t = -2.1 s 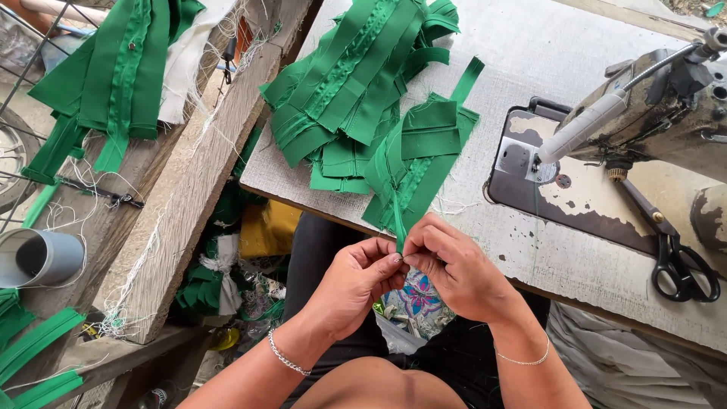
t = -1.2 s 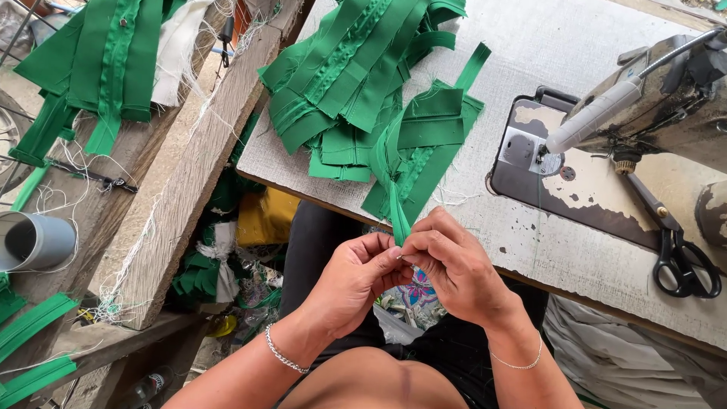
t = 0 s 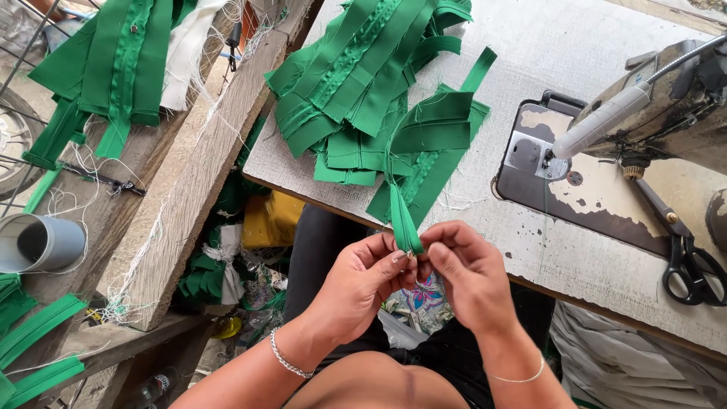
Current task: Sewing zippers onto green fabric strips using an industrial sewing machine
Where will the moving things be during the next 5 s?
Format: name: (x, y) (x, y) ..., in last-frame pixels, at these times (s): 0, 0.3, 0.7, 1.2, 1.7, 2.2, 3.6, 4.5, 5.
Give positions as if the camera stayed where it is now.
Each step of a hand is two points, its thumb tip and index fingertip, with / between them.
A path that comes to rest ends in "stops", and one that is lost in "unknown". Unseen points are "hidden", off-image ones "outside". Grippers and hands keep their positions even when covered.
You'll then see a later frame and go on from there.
green fabric strip with zipper: (411, 143) (417, 141) (414, 138) (412, 139) (417, 141) (422, 138) (449, 161) (468, 160) (478, 174)
left hand: (406, 255)/(406, 260) (406, 259)/(406, 262) (401, 251)/(407, 252) (397, 250)/(404, 249) (402, 254)/(405, 258) (409, 262)/(409, 270) (544, 216)/(534, 218) (593, 176)/(587, 181) (574, 188)/(569, 193)
right hand: (433, 249)/(423, 241) (418, 252)/(421, 262) (412, 247)/(413, 254) (411, 249)/(412, 260) (417, 255)/(415, 262) (420, 259)/(423, 270) (546, 217)/(539, 222) (599, 176)/(585, 179) (596, 191)/(584, 197)

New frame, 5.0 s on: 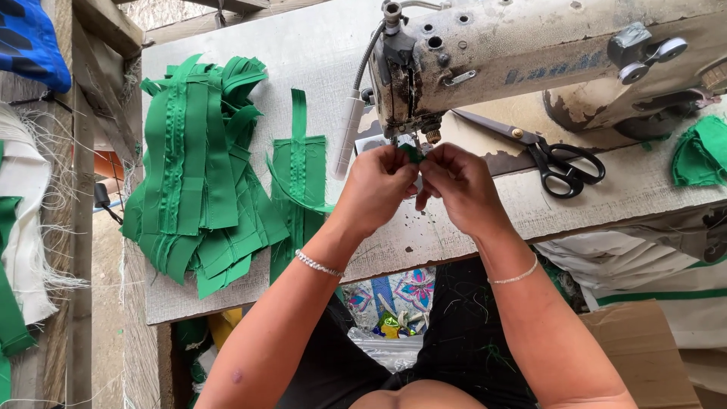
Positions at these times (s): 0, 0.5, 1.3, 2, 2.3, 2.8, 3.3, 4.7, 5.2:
green fabric strip with zipper: (327, 208) (416, 204) (402, 206) (390, 229) (393, 226) (387, 229) (385, 237) (383, 255) (383, 257)
left hand: (411, 170)/(414, 174) (426, 310)/(413, 321) (392, 192)/(382, 174) (304, 225)/(306, 230) (314, 246)/(313, 254) (367, 303)/(355, 240) (369, 296)/(353, 248) (379, 210)/(381, 202) (374, 208)/(374, 207)
right hand: (421, 167)/(418, 175) (431, 291)/(421, 280) (440, 252)/(452, 270) (499, 244)/(504, 258) (488, 208)/(507, 221) (412, 282)/(409, 222) (419, 282)/(423, 223) (390, 199)/(387, 205) (387, 211)/(387, 207)

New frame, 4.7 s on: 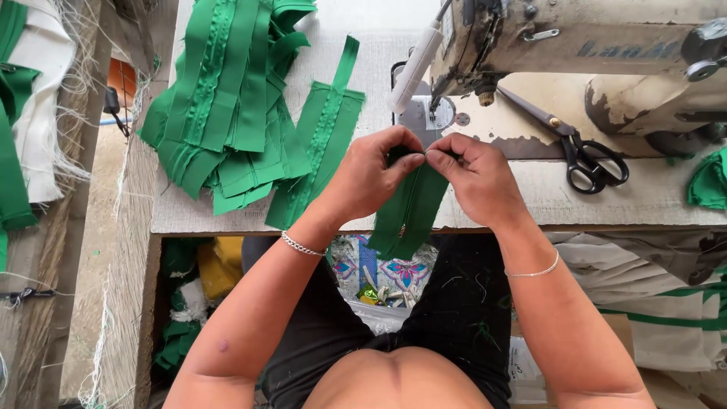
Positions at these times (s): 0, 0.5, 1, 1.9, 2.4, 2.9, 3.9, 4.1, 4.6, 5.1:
green fabric strip with zipper: (411, 204) (410, 207) (420, 203) (430, 209) (425, 213) (428, 209) (396, 192) (399, 189) (404, 173) (407, 171)
left hand: (417, 159)/(421, 151) (415, 155)/(415, 154) (425, 169)/(426, 154) (431, 174)/(437, 172) (442, 175)/(442, 162) (443, 185)/(447, 173) (430, 158)/(431, 155) (431, 155)/(436, 150) (429, 146)/(424, 123) (426, 148)/(424, 125)
right hand: (432, 149)/(426, 156) (423, 163)/(423, 159) (428, 171)/(431, 161) (442, 187)/(445, 186) (447, 181)/(450, 179) (448, 180)/(453, 177) (440, 166)/(433, 171) (443, 158)/(435, 164) (432, 162)/(434, 153) (430, 172)/(433, 154)

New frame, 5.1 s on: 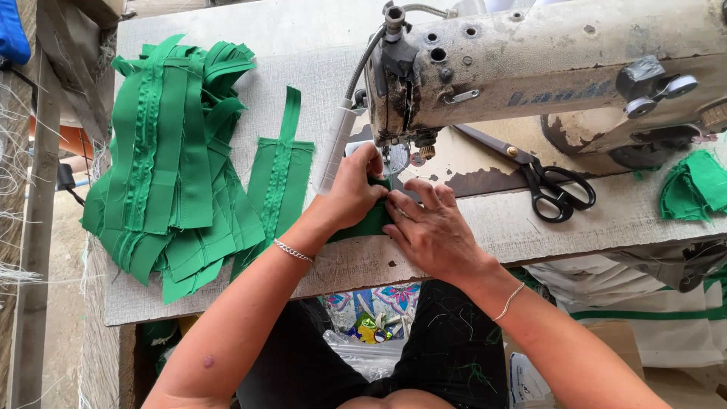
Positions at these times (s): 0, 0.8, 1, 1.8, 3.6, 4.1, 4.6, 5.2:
green fabric strip with zipper: (363, 223) (322, 213) (313, 212) (306, 202) (315, 191) (312, 196) stops
left hand: (384, 191)/(377, 170) (377, 225)/(380, 210) (377, 219)/(381, 197) (379, 199)/(379, 180) (383, 201)/(379, 159) (384, 221)/(380, 181) (379, 199)/(381, 176) (385, 183)/(378, 171)
right hand: (383, 227)/(385, 206) (383, 228)/(383, 202) (379, 221)/(380, 194) (390, 197)/(387, 177) (610, 167)/(612, 157) (610, 160)/(605, 159) (398, 191)/(397, 179) (392, 173)/(392, 175)

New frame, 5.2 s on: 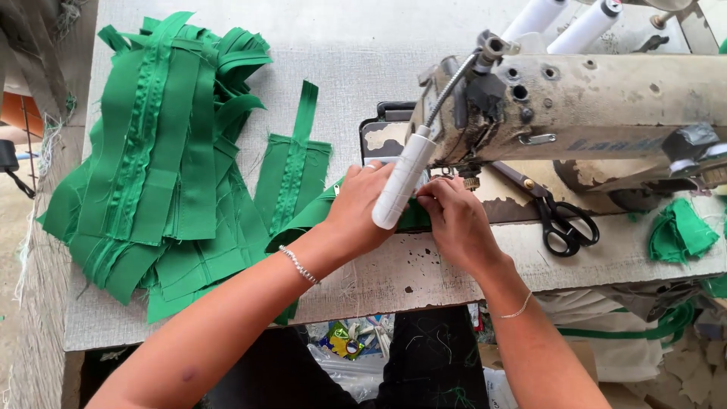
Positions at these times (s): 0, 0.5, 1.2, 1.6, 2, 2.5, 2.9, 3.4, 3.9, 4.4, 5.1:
left hand: (410, 204)/(403, 190) (397, 195)/(400, 196) (406, 196)/(407, 192) (408, 192)/(405, 193) (409, 195)/(402, 194) (407, 196)/(405, 194) (401, 200)/(404, 190) (398, 198)/(402, 194) (397, 200)/(408, 191) (393, 204)/(403, 192) (396, 197)/(400, 189)
right hand: (420, 195)/(419, 196) (428, 197)/(421, 193) (426, 200)/(425, 196) (423, 205)/(423, 208) (420, 211)/(420, 202) (425, 211)/(422, 197) (426, 203)/(419, 192) (418, 203)/(413, 197) (420, 199)/(418, 202) (425, 192)/(425, 194) (422, 201)/(414, 210)

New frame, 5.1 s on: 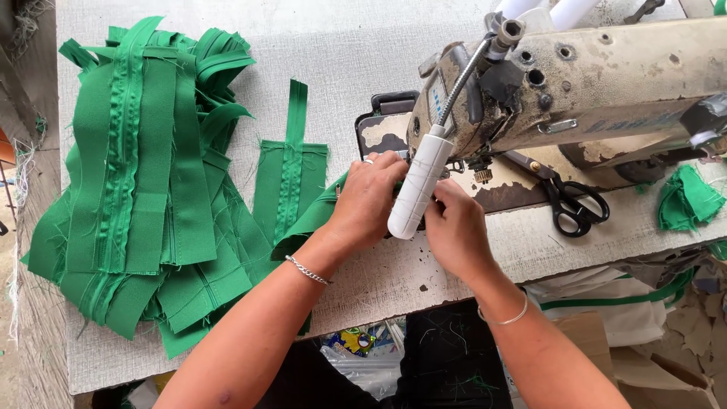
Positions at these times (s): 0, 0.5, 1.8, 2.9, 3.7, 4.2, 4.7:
green fabric strip with zipper: (325, 209) (323, 210) (330, 212) (335, 213) stops
left hand: (401, 195)/(405, 187) (427, 213)/(406, 198) (408, 193)/(406, 183) (423, 210)/(426, 192) (414, 207)/(419, 213) (424, 241)/(420, 227) (422, 250)/(418, 218)
right hand: (428, 197)/(421, 208) (424, 195)/(417, 194) (421, 191)/(422, 191) (423, 196)/(426, 198) (421, 200)/(423, 205) (443, 212)/(425, 202) (435, 225)/(415, 211)

